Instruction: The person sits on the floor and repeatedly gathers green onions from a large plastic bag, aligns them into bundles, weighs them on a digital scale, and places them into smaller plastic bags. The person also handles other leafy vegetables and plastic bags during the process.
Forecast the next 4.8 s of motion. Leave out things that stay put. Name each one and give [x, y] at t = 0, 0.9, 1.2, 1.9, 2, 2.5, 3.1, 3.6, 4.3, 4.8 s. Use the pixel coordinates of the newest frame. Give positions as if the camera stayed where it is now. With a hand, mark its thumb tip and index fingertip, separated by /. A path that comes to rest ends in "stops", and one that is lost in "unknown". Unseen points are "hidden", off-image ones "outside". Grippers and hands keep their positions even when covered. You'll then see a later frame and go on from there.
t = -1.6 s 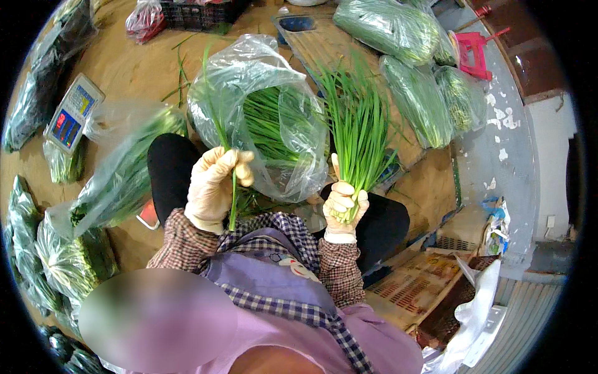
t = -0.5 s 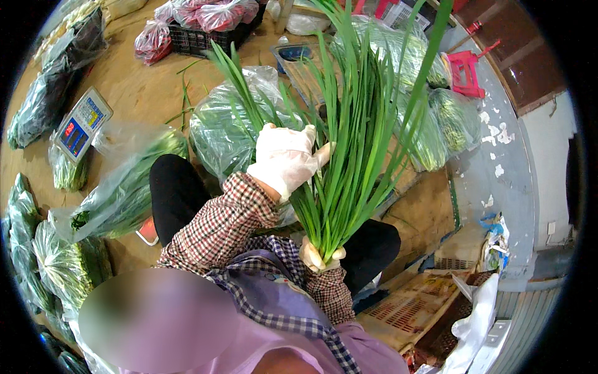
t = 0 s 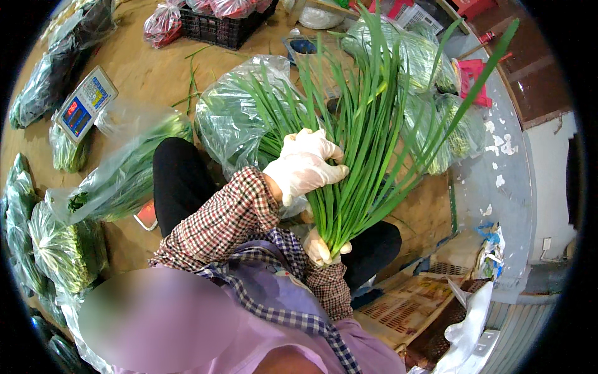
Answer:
large clear plastic bag of green onions: [245, 117] [245, 117] [245, 117] [245, 117] [245, 117] [245, 117] [245, 117] [245, 117] [274, 135] [261, 124]
smaller clear plastic bag of green onions: [129, 168] [129, 168] [129, 168] [130, 145] [114, 166] [113, 179] [117, 170] [103, 148] stops
bunch of green onions: [357, 157] [352, 173] [366, 153] [21, 234] [48, 264] [121, 176] hidden hidden hidden hidden
few loose green onion leaves: [276, 110] [219, 106] hidden hidden hidden hidden hidden hidden hidden hidden
single green onion leaf: hidden hidden hidden hidden hidden hidden hidden hidden [327, 193] [362, 174]
left hand: [342, 170]/[333, 158] [231, 115]/[233, 106] [218, 187]/[210, 157] [56, 209]/[56, 197] [60, 223]/[60, 208] [51, 226]/[54, 206] [32, 214]/[36, 205] [271, 166]/[274, 128] [214, 95]/[218, 82] [197, 69]/[200, 53]
right hand: [351, 250]/[318, 219] [357, 207]/[334, 180] [376, 171]/[349, 157] [58, 230]/[39, 206] [72, 233]/[53, 216] [164, 132]/[164, 126] [139, 91]/[137, 83] [291, 162]/[284, 170] [350, 179]/[343, 185] [364, 151]/[371, 145]

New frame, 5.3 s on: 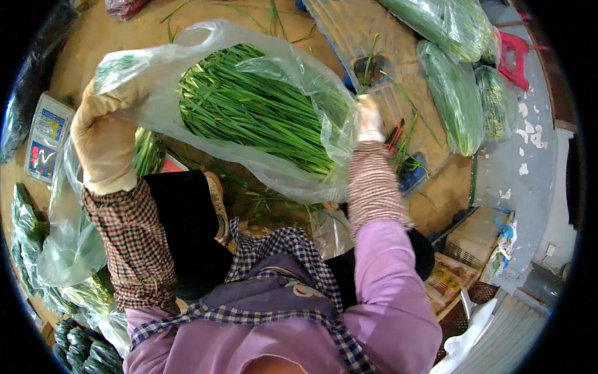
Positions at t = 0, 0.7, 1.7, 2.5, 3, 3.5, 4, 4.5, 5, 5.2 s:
large clear plastic bag of green onions: [252, 108] [253, 98] [231, 132] [281, 139] stops
bunch of green onions: hidden hidden [309, 112] [262, 140] [272, 166] [267, 165] [292, 146] [292, 151] [306, 149] [308, 155]
left hand: [94, 100]/[104, 99] [74, 132]/[77, 93] [150, 89]/[126, 60] [281, 160]/[303, 156] [241, 162]/[272, 153] [254, 165]/[262, 162] [248, 181]/[244, 178] [259, 183]/[278, 181] [283, 210]/[284, 205] [286, 220]/[291, 211]
right hand: [356, 104]/[359, 100] [369, 78]/[366, 75] [338, 137]/[350, 111] [293, 188]/[305, 160] [301, 184]/[291, 181] [283, 184]/[274, 183] [330, 175]/[341, 154] [343, 167]/[332, 168] [361, 184]/[360, 178] [382, 192]/[368, 191]

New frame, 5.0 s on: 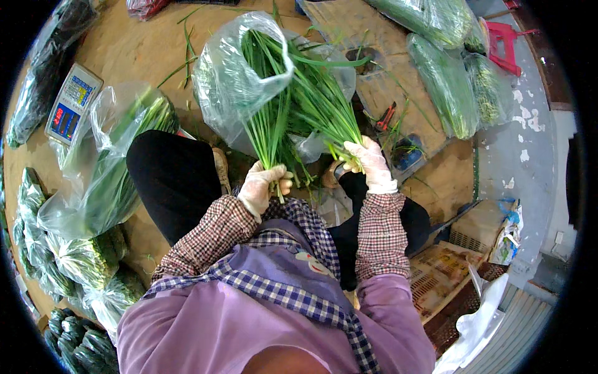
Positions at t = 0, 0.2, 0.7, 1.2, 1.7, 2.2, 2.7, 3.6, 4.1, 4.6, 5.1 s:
smaller clear plastic bag of green onions: [107, 159] [107, 159] [107, 159] [107, 159] [107, 159] [107, 159] [107, 159] [107, 159] [107, 159] [107, 159] [102, 183]
bunch of green onions: [299, 112] [300, 115] [281, 127] [227, 129] [177, 75] [186, 85] [198, 92] [281, 134] [368, 110] [244, 63] [27, 204]
left hand: [280, 166]/[281, 164] [283, 173]/[288, 168] [292, 172]/[305, 173] [230, 207]/[248, 187] [167, 125]/[205, 120] [181, 115]/[215, 117] [204, 120]/[225, 115] [259, 189]/[250, 169] [299, 196]/[295, 163] [56, 198]/[34, 241] [64, 251]/[63, 224]
right hand: [350, 143]/[350, 140] [370, 147]/[357, 148] [287, 192]/[300, 183] [374, 103]/[359, 105] [270, 62]/[271, 55] [283, 179]/[299, 179] [290, 174]/[286, 168] [307, 170]/[267, 146] [344, 195]/[323, 127] [258, 61]/[225, 50] [59, 213]/[41, 190]

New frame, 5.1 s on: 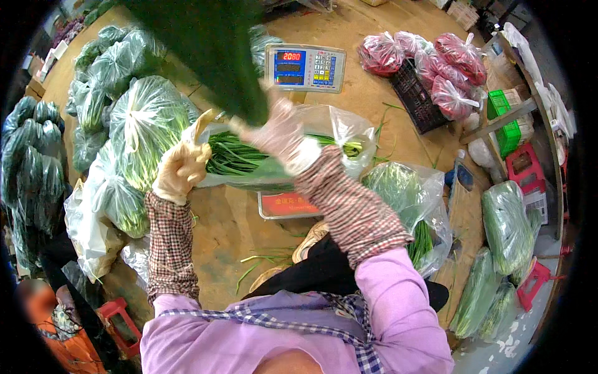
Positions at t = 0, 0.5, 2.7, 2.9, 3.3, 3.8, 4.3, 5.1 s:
large clear plastic bag of green onions: [411, 210] [411, 210] [411, 210] [411, 210] [411, 210] [415, 232] [427, 232] [427, 232]
smaller clear plastic bag of green onions: [276, 154] [271, 156] [273, 142] stops
bunch of green onions: [220, 61] [262, 156] hidden hidden hidden hidden hidden hidden
small bunch of green onions: hidden hidden [391, 104] [452, 178] [450, 208] [376, 149] [389, 150] [438, 188]
left hand: [183, 142]/[204, 124] [178, 144]/[191, 121] [395, 72]/[383, 79] [489, 188]/[482, 189] [428, 249]/[428, 252] [378, 172]/[374, 157] [387, 171]/[384, 165] [437, 203]/[436, 215]
right hand: [238, 124]/[252, 84] [325, 167]/[314, 145] [385, 219]/[421, 175] [406, 224]/[409, 209] [461, 242]/[447, 229] [411, 261]/[417, 262] [359, 257]/[361, 262] [414, 255]/[412, 255]

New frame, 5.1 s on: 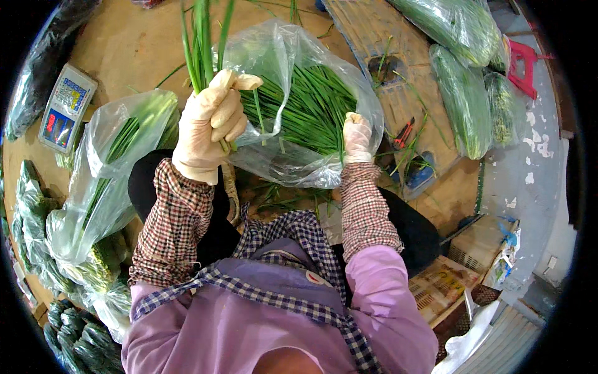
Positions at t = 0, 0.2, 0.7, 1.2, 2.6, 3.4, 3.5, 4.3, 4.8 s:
smaller clear plastic bag of green onions: [110, 168] [110, 168] [110, 168] [110, 168] [110, 168] [110, 168] [110, 168] [108, 192] [83, 216]
small bunch of green onions: [206, 61] [199, 60] [262, 93] [262, 89] [233, 69] [279, 99] [273, 96] [54, 186] [122, 179]
left hand: [224, 79]/[255, 87] [230, 77]/[255, 79] [282, 115]/[293, 129] [274, 115]/[286, 125] [249, 89]/[268, 93] [296, 139]/[305, 140] [285, 150]/[292, 144] [68, 235]/[63, 243] [71, 274]/[68, 257]
right hand: [338, 118]/[338, 118] [328, 130]/[345, 115] [334, 94]/[314, 95] [348, 112]/[341, 114] [348, 81]/[349, 81] [319, 145]/[323, 131] [291, 159]/[298, 141] [87, 230]/[83, 214] [135, 134]/[131, 122]

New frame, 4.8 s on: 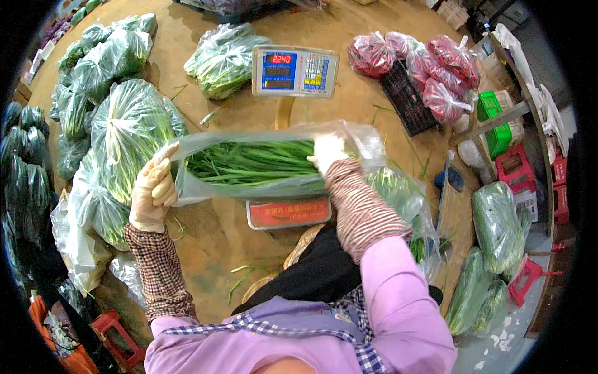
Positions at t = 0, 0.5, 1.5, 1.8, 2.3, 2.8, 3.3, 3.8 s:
smaller clear plastic bag of green onions: [271, 164] [270, 159] [275, 166] [272, 169] [275, 172] [282, 170] [289, 159] [305, 167]
left hand: [162, 163]/[175, 146] [223, 179]/[223, 167] [287, 192]/[295, 186] [287, 193]/[296, 186] [291, 196]/[303, 182] [277, 202]/[287, 189] [241, 184]/[254, 166] [226, 166]/[208, 137]
right hand: [308, 153]/[311, 142] [346, 156]/[347, 152] [333, 155]/[326, 147] [331, 165]/[330, 155] [343, 158]/[333, 155] [335, 179]/[337, 166] [349, 152]/[351, 150] [389, 156]/[413, 136]

